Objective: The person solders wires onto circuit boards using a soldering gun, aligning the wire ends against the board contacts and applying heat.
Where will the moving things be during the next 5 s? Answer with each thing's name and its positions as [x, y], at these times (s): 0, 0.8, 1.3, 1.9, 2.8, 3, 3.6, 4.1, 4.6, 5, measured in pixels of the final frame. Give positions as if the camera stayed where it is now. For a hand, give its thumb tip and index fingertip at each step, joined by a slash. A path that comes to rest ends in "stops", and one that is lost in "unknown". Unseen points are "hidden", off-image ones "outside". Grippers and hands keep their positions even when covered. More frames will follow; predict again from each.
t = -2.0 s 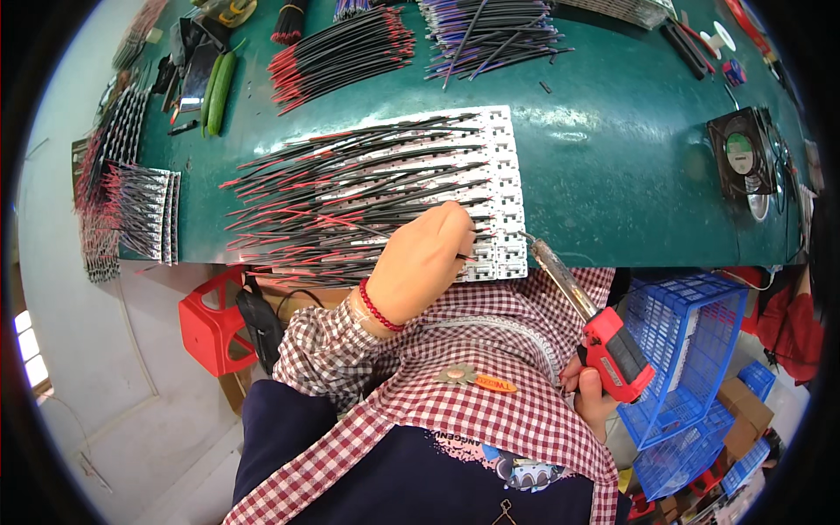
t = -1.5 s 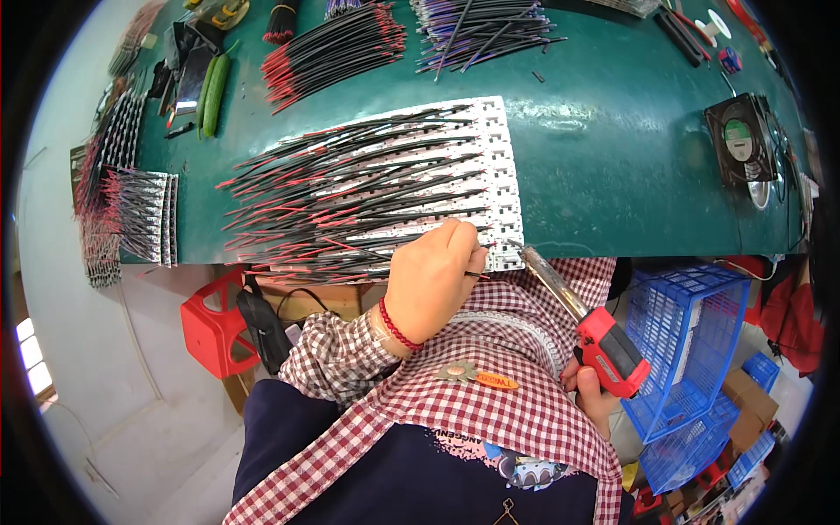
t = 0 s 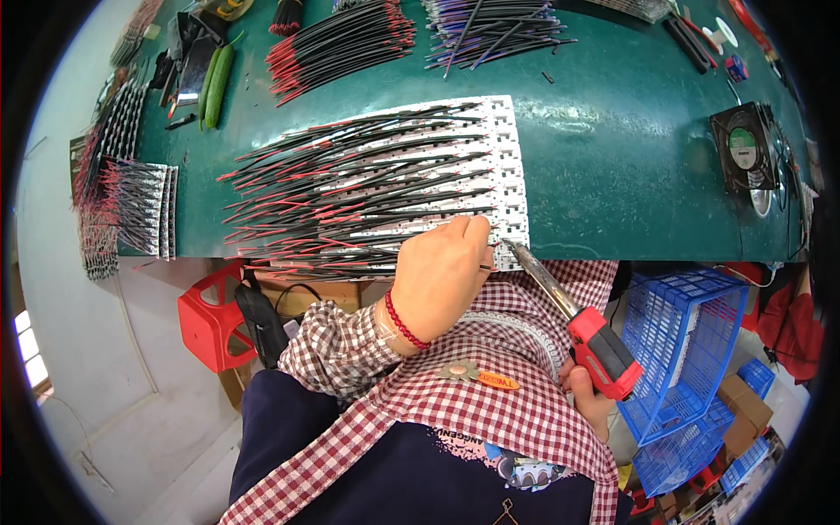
red soldering gun: [598, 348] [599, 350] [615, 355] [616, 364] [596, 360] [603, 362] [592, 364] [587, 362] [597, 361] [654, 346]
left hand: [482, 248]/[473, 247] [477, 249]/[477, 241] [476, 250]/[478, 240] [478, 271]/[475, 267] [490, 265]/[475, 267] [491, 265]/[476, 266] [490, 264]/[483, 258] [484, 268]/[485, 265] [483, 266]/[482, 265] [497, 320]/[492, 310]
right hand: [566, 370]/[566, 366] [565, 375]/[566, 369] [585, 375]/[577, 366] [586, 385]/[587, 357] [565, 381]/[563, 376] [570, 383]/[566, 377] [562, 381]/[560, 377] [557, 379]/[557, 374] [568, 380]/[563, 370] [639, 367]/[627, 335]

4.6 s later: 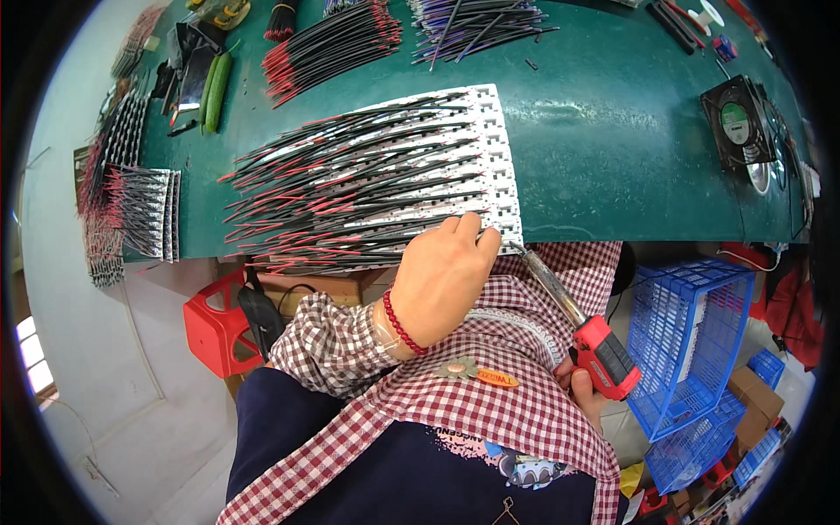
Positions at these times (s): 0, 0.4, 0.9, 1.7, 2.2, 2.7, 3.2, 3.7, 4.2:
red soldering gun: [601, 352] [659, 333] [688, 328] [729, 413] [752, 396] [751, 408] [751, 392] [767, 362] [692, 274]
white circuit board panel with red-tipped wires: [411, 172] [411, 172] [386, 230] [502, 157] [510, 158] stops
handful of purple-tipped black wires: hidden hidden hidden hidden hidden hidden outside [367, 48] [597, 327]
left hand: [477, 254]/[475, 253] [494, 311]/[490, 302] [375, 289]/[373, 253] [470, 72]/[486, 73] [485, 46]/outside [485, 21]/[486, 16] outside [377, 41]/[382, 44] [591, 362]/[619, 311]
right hand: [572, 372]/[567, 362] [644, 355]/[630, 322] [677, 344]/[664, 313] [726, 412]/[731, 381] [745, 402]/[748, 373] [745, 407]/[749, 379] [750, 391]/[751, 363] [762, 364]/[762, 327] [688, 336]/[674, 250]

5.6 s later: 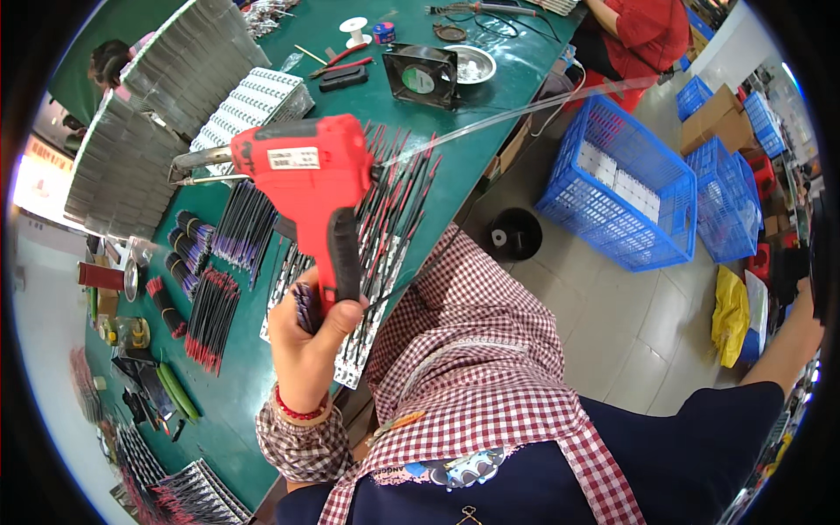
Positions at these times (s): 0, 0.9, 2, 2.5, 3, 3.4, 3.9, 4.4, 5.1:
red soldering gun: [304, 177] [399, 204] [343, 261] [339, 310] [346, 315] [348, 304] [338, 314] [350, 309] [371, 313]
handful of purple-tipped black wires: [303, 306] [393, 306] [257, 356] [268, 366] stops
left hand: [355, 301]/[347, 274] [420, 311]/[396, 278] [271, 354]/[271, 360] [278, 350]/[269, 351] [278, 350]/[267, 351] unknown

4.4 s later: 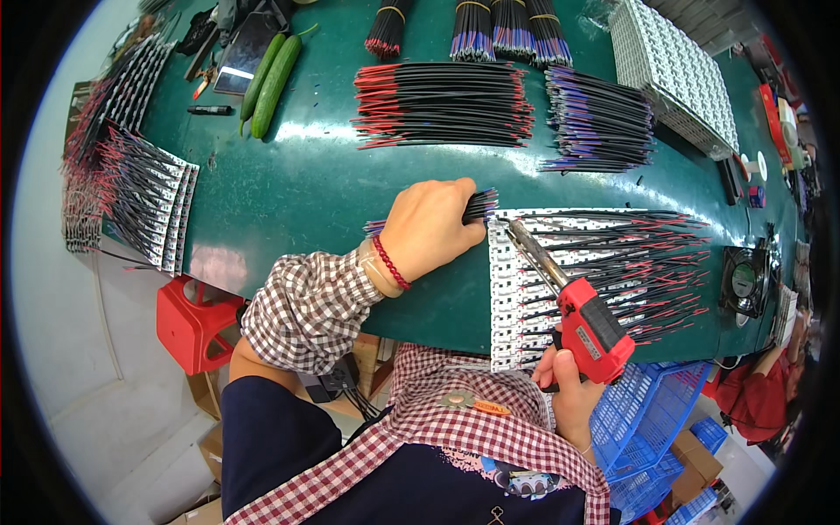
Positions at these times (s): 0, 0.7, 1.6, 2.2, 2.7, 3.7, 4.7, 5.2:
red soldering gun: [591, 324] [575, 327] [604, 347] [573, 339] [586, 341] [581, 343] [597, 361] [583, 359]
handful of purple-tipped black wires: [435, 214] [436, 213] [434, 234] [435, 232] [435, 231] [436, 233] [432, 230] [435, 252]
right hand: [561, 350]/[563, 325] [549, 352]/[549, 346] [573, 370]/[573, 344] [544, 360]/[538, 369] [550, 365]/[553, 346] [546, 367]/[543, 358] [561, 381]/[565, 353] [550, 380]/[552, 359]

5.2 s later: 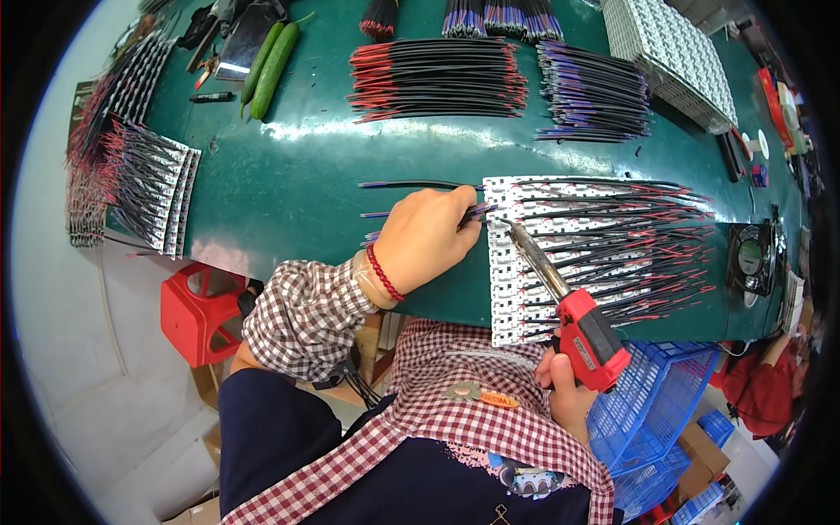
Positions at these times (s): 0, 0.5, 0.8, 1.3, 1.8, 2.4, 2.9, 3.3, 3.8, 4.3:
red soldering gun: [588, 335] [574, 331] [576, 331] [580, 328] [589, 330] [584, 331] [574, 335] [598, 341] [600, 351] [580, 345]
right hand: [554, 357]/[556, 336] [537, 357]/[534, 356] [538, 357]/[537, 354] [545, 351]/[544, 343] [559, 354]/[557, 330] [550, 353]/[540, 361] [541, 358]/[537, 359] [565, 362]/[563, 338] [568, 372]/[569, 343] [546, 366]/[538, 374]

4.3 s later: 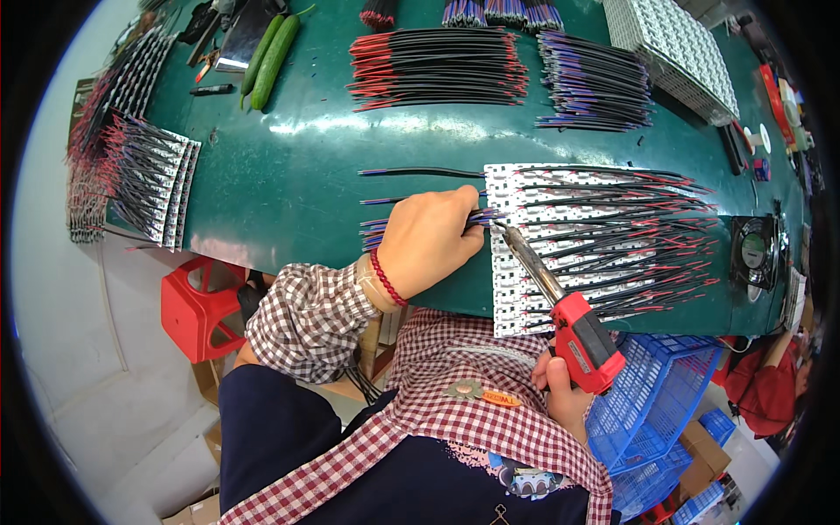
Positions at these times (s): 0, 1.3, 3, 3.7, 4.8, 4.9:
red soldering gun: [584, 337] [576, 345] [573, 358] [571, 360] [575, 361] [582, 358]
handful of purple-tipped black wires: [432, 227] [431, 231] [429, 246] stops
left hand: [476, 225]/[460, 214] [477, 230]/[466, 217] [474, 245]/[463, 232] [474, 246]/[464, 231] [473, 247]/[472, 233] [474, 246]/[473, 232]
right hand: [550, 358]/[541, 367] [535, 368]/[536, 366] [533, 382]/[537, 378] [531, 383]/[538, 375] [541, 379]/[536, 380] [549, 379]/[544, 367]

